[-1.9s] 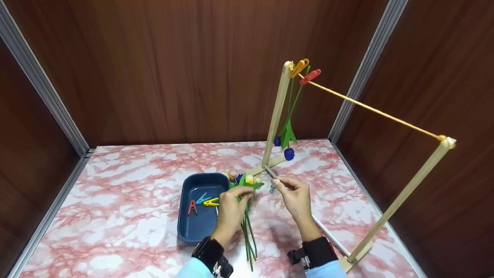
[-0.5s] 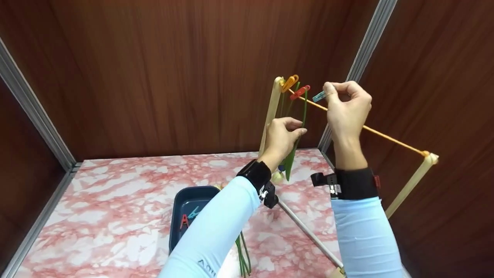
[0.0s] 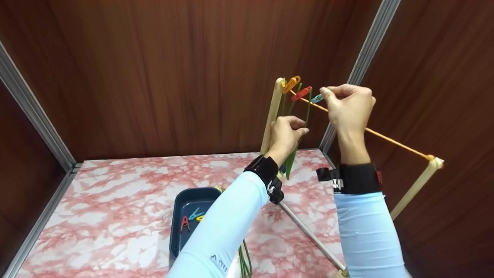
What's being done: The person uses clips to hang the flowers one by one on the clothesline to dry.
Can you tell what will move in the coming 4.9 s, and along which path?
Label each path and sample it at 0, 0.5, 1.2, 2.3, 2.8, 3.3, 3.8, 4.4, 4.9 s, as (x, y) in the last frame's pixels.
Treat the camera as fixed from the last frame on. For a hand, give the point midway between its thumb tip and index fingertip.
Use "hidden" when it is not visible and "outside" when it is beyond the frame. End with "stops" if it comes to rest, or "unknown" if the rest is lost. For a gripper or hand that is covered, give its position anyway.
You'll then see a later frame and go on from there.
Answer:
left hand: (311, 124) (312, 125) (313, 125) (294, 139) (277, 142) (246, 173) (219, 208) (220, 220) (215, 229)
right hand: (329, 83) (324, 84) (319, 90) (323, 85) (320, 107) (287, 165) (249, 201) (250, 214) (247, 219)

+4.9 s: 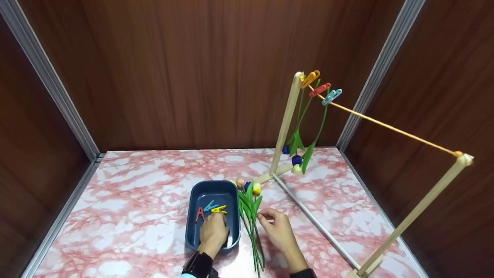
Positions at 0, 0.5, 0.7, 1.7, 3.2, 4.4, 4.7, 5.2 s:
gray clothespin: hidden (222, 220) (221, 210) (248, 198) (253, 196) (268, 207) (272, 203) (283, 189)
pink tulip: (245, 208) (245, 208) (245, 208) (245, 208) (245, 208) (247, 209) (247, 205) (243, 179)
left hand: (229, 221) (222, 218) (225, 208) (252, 194) (254, 196) (264, 222) (265, 210) (259, 175)
right hand: (261, 212) (264, 214) (264, 213) (252, 193) (255, 185) (273, 196) (277, 194) (291, 179)

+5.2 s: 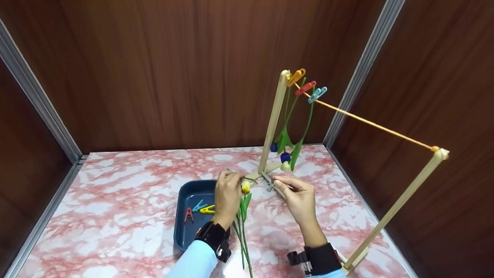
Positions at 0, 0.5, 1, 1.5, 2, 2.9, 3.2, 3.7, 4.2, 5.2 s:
gray clothespin: (271, 187) (278, 175) (299, 145) (327, 114) (337, 103) (332, 101) (332, 103) stops
pink tulip: (232, 178) (244, 159) (273, 152) (304, 155) (312, 150) stops
left hand: (248, 174) (250, 155) (279, 143) (313, 140) (322, 134) (324, 130) (324, 130) (323, 131) (316, 132) (224, 201)
right hand: (279, 177) (285, 166) (309, 135) (341, 99) (350, 86) (342, 86) (343, 87) (339, 92) (338, 94) (304, 158)

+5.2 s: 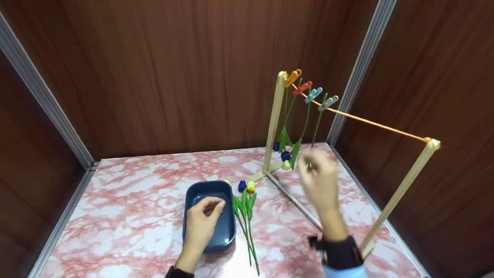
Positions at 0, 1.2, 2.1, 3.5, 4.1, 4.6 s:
yellow clothespin: hidden (218, 210) (221, 223) (242, 196) (245, 199) (256, 196)
left hand: (229, 199) (220, 215) (219, 216) (246, 198) (248, 199) (254, 206)
right hand: (303, 154) (249, 206) (256, 209) (242, 192) (245, 193) (259, 184)

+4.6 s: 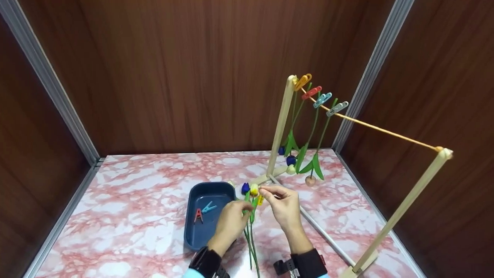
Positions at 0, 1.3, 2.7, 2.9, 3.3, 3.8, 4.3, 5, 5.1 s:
yellow clothespin: (260, 198) (272, 207) (278, 207) (278, 208) (279, 211) (277, 211) (276, 213) (281, 207) (283, 203)
yellow tulip: (252, 220) (256, 218) (256, 220) (255, 220) (252, 221) (251, 223) (253, 223) (256, 217) (259, 211)
left hand: (257, 209) (271, 234) (265, 226) (266, 227) (263, 228) (263, 238) (261, 235) (263, 219) (265, 212)
right hand: (264, 187) (277, 195) (283, 195) (283, 196) (284, 198) (282, 199) (281, 201) (287, 196) (291, 191)

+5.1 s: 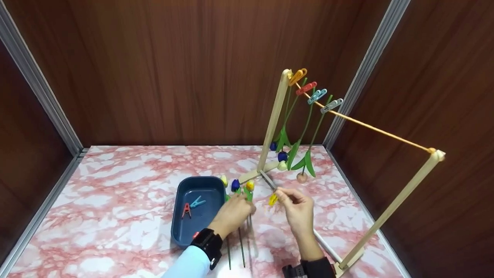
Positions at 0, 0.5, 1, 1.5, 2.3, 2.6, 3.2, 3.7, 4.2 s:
yellow clothespin: (273, 199) (298, 175) (342, 133) (357, 110) (345, 111) (342, 114) (337, 117) (338, 115) (340, 115)
yellow tulip: (249, 207) (255, 176) (306, 154) (320, 152) (320, 151) (321, 151) (320, 153) (323, 152) (316, 153)
left hand: (254, 208) (266, 168) (312, 149) (329, 145) (326, 145) (327, 146) (328, 146) (325, 149) (312, 160)
right hand: (282, 188) (310, 166) (356, 121) (373, 97) (357, 96) (354, 99) (348, 102) (348, 101) (358, 99)

